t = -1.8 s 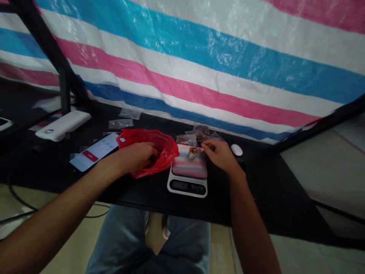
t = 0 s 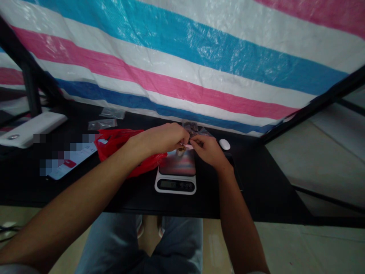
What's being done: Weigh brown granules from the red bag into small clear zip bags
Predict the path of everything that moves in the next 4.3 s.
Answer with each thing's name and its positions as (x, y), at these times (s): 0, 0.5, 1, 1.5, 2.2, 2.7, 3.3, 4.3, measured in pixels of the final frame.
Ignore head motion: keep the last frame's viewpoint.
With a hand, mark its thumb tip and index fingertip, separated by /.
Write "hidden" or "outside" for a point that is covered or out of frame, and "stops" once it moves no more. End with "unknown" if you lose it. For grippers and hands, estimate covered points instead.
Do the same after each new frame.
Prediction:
left hand: (183, 145)/(184, 150) (187, 148)/(189, 149) (174, 143)/(176, 145) (174, 146)/(175, 148) (181, 141)/(181, 146) (137, 160)/(144, 159) (139, 149)/(141, 153) (184, 145)/(187, 148)

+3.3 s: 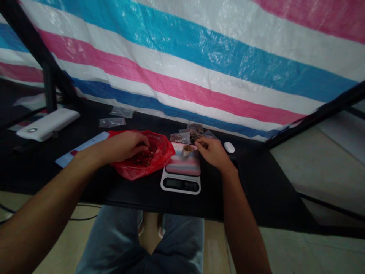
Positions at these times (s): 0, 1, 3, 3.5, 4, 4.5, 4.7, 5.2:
left hand: (147, 147)/(148, 151) (191, 146)/(193, 149) (176, 140)/(182, 144) (179, 142)/(181, 147) (180, 138)/(186, 143) (187, 144)/(193, 151) (188, 146)/(192, 153) (188, 141)/(194, 146)

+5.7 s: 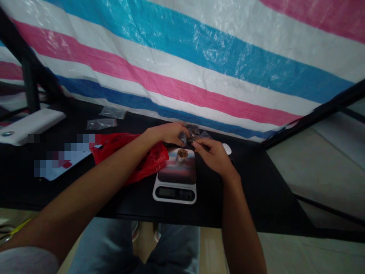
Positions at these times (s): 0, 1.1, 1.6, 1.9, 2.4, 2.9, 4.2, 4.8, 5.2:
small clear plastic cup: (182, 155) (182, 153) (184, 149) (182, 148) (184, 151) (183, 151) (181, 141) (182, 154) (179, 157)
small clear zip bag: (183, 138) (142, 115) (170, 151) (170, 151) (170, 150) (171, 150) (171, 144) (166, 137) (173, 142)
left hand: (183, 145)/(188, 141) (150, 116)/(140, 88) (173, 160)/(181, 131) (175, 159)/(179, 130) (177, 159)/(182, 131) (178, 160)/(181, 133) (182, 154)/(176, 137) (176, 139)/(173, 139) (181, 145)/(182, 138)
right hand: (194, 144)/(191, 148) (184, 158)/(183, 152) (186, 154)/(185, 145) (184, 154)/(182, 144) (180, 156)/(178, 147) (179, 155)/(175, 146) (183, 149)/(186, 131) (183, 160)/(180, 149) (184, 148)/(184, 144)

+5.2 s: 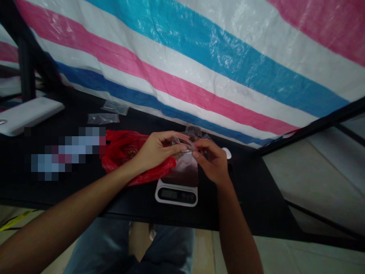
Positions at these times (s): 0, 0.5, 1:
left hand: (190, 148)/(189, 141) (186, 140)/(189, 143) (188, 144)/(187, 147)
right hand: (191, 152)/(191, 147) (199, 144)/(197, 147) (194, 148)/(193, 151)

